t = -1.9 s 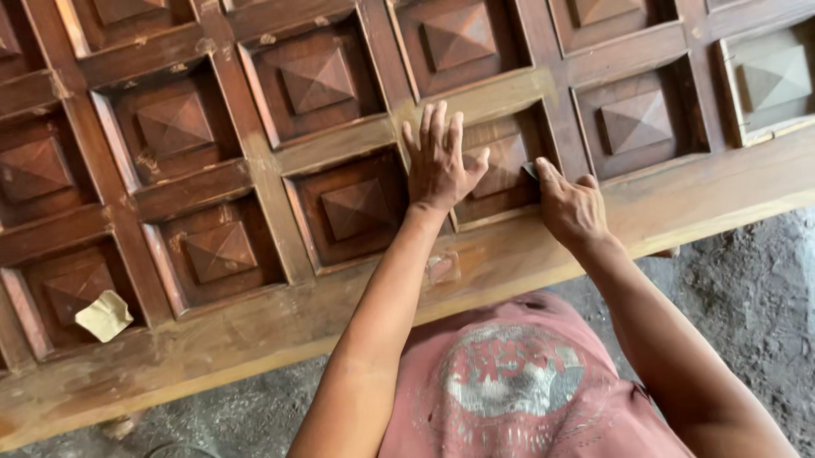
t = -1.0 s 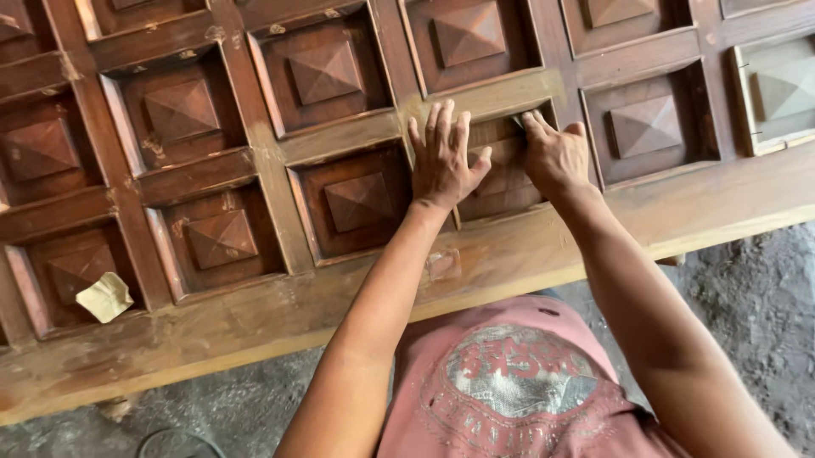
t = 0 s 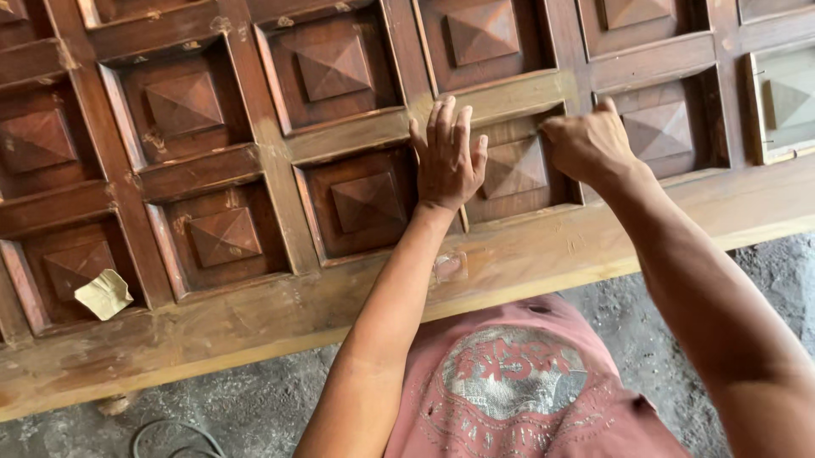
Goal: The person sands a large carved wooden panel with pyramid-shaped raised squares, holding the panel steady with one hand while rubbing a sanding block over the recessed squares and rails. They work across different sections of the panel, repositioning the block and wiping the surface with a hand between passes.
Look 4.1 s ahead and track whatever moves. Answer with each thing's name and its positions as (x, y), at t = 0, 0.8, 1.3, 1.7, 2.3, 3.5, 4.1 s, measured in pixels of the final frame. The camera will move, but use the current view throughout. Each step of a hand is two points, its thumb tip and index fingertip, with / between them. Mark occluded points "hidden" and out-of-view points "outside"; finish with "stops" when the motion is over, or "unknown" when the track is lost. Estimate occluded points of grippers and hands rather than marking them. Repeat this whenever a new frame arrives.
folded sandpaper block, yellow and dark: (545, 134) (590, 196) (585, 194) (544, 167) (544, 195) (524, 238) (478, 278)
left hand: (479, 140)/(461, 108) (481, 154)/(462, 120) (474, 158)/(453, 124) (468, 169)/(448, 135) (454, 183)/(439, 147) (464, 202)/(448, 177) (462, 275)/(460, 284)
right hand: (549, 126)/(538, 124) (587, 204)/(578, 189) (583, 192)/(589, 193) (540, 156)/(559, 166) (539, 165)/(551, 168) (534, 208)/(539, 205) (497, 319)/(455, 261)

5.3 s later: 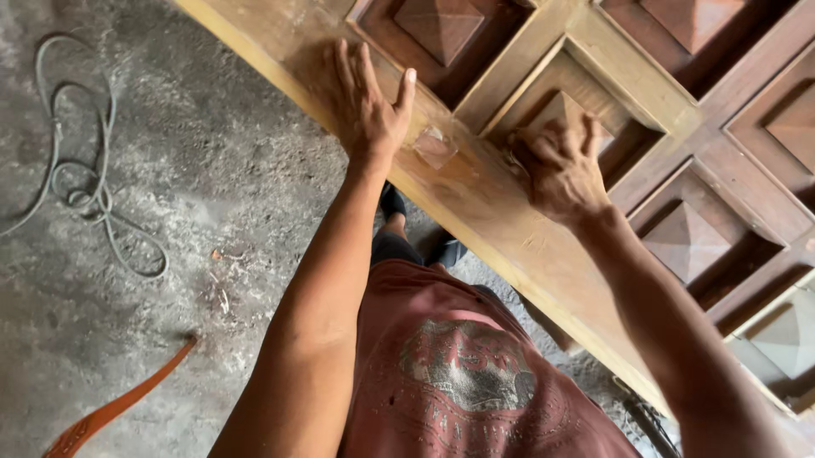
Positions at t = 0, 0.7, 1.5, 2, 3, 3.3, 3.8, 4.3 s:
folded sandpaper block, yellow and dark: (516, 159) (521, 172) (565, 92) (492, 143) (515, 200) (518, 193) (538, 202) (527, 264)
left hand: (411, 71)/(356, 40) (420, 77)/(365, 45) (413, 75)/(357, 42) (413, 79)/(358, 46) (406, 127)/(379, 81) (373, 195)/(362, 176) (377, 153)/(375, 159) (396, 198)/(406, 189)
right hand: (521, 178)/(519, 154) (521, 184)/(514, 161) (557, 110)/(550, 107) (515, 148)/(505, 133) (510, 203)/(530, 173) (508, 200)/(529, 170) (529, 207)/(548, 178) (520, 261)/(533, 246)

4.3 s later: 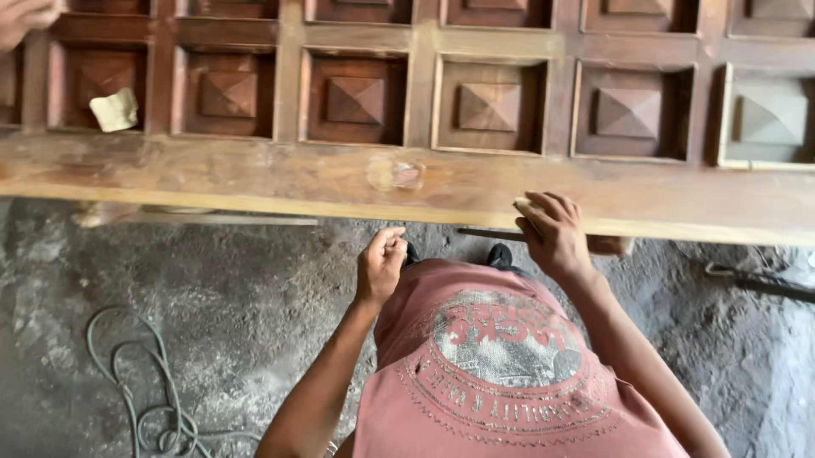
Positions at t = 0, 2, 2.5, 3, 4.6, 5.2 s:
folded sandpaper block, yellow and dark: (527, 219) (515, 86) (516, 106) hidden (526, 156) (518, 116)
left hand: (401, 244)/(403, 233) (529, 109)/(530, 81) (524, 119)/(522, 94) (543, 125)/(541, 107) (531, 151)/(530, 126) (537, 110)/(533, 87)
right hand: (521, 221)/(521, 203) (778, 158)/(779, 168) (770, 162)/(789, 174) (770, 165)/(808, 166) unknown

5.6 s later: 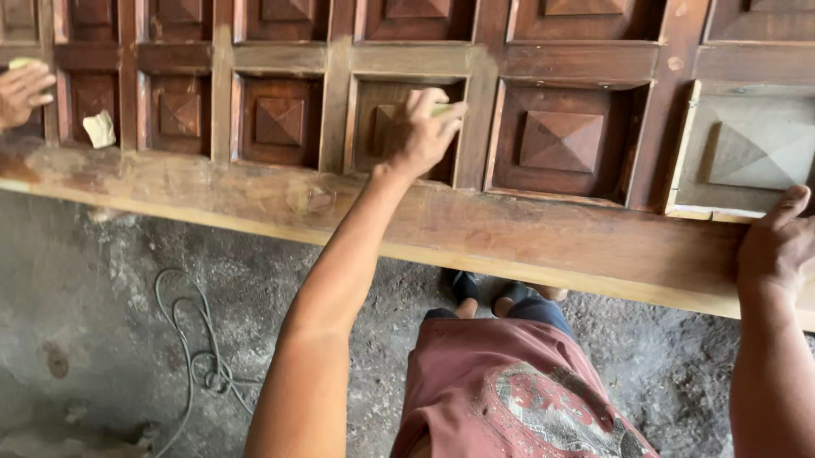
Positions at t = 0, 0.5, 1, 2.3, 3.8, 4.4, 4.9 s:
folded sandpaper block, yellow and dark: (443, 112) (486, 115) (434, 244) (535, 283) (498, 204) (488, 202) (495, 200)
left hand: (467, 93)/(462, 84) (492, 127)/(488, 114) (445, 243)/(445, 231) (525, 282)/(528, 274) (424, 158)/(386, 129) stops
right hand: (799, 186)/(793, 196) (806, 191)/(807, 202) (812, 179)/outside (546, 309)/(545, 257) (500, 218)/(486, 199) (481, 208)/(469, 191) (473, 209)/(462, 192)

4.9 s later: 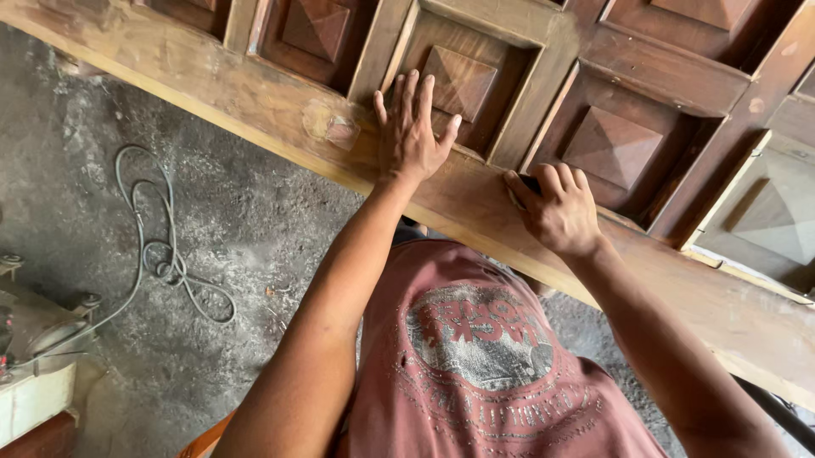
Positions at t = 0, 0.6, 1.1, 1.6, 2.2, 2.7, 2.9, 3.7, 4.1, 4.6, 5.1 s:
folded sandpaper block, yellow and dark: (526, 186) (487, 161) hidden hidden hidden (611, 244) (757, 330) (764, 303) (724, 287) (644, 261) (695, 275)
left hand: (455, 118)/(427, 73) (449, 110)/(422, 67) (764, 205)/outside (660, 174)/(685, 137) (619, 248)/(649, 170) (531, 169)/(533, 125) (554, 202)/(567, 152) (559, 204)/(571, 153) (556, 199)/(565, 149) (554, 197)/(564, 147) (516, 157)/(518, 116)
right hand: (499, 188)/(495, 167) (492, 184)/(484, 152) (479, 184)/(480, 168) (473, 180)/(475, 163) (479, 181)/(481, 162) (596, 264)/(604, 254) (746, 326)/(760, 316) (771, 308)/(774, 306) (715, 303)/(702, 292) (650, 274)/(656, 261) (677, 292)/(688, 268)

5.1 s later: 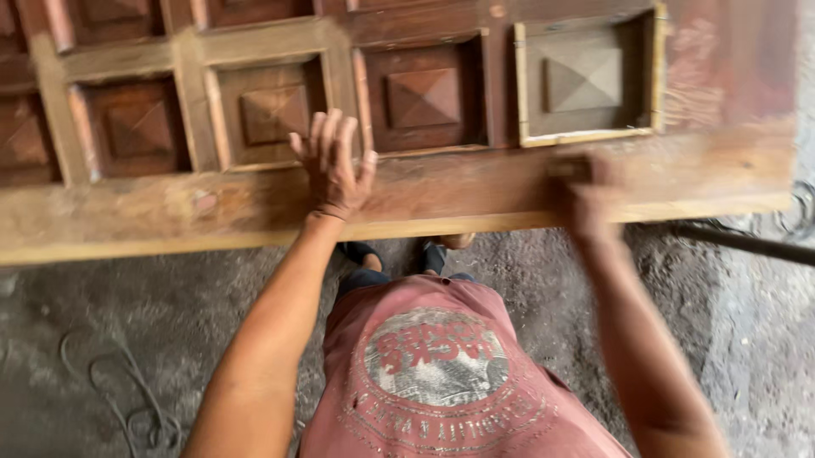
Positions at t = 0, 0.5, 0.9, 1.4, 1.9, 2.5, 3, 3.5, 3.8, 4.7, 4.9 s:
folded sandpaper block, yellow and dark: (567, 168) (453, 171) (414, 171) (446, 169) (384, 177) (424, 159) (435, 153) (406, 109) (376, 129) (372, 68) (382, 117)
left hand: (366, 153)/(344, 119) (306, 156)/(269, 136) (310, 158)/(270, 140) (313, 158)/(269, 140) (309, 158)/(269, 141) (310, 158)/(270, 142) (311, 159)/(271, 143) (309, 155)/(265, 137) (308, 158)/(269, 142) stops
right hand: (564, 190)/(558, 165) (460, 187)/(451, 176) (415, 191)/(394, 179) (430, 173)/(417, 159) (404, 194)/(392, 175) (423, 169)/(402, 160) (434, 156)/(420, 154) (411, 119)/(414, 118) (377, 132)/(375, 122) (370, 93)/(375, 92) (378, 113)/(372, 101)

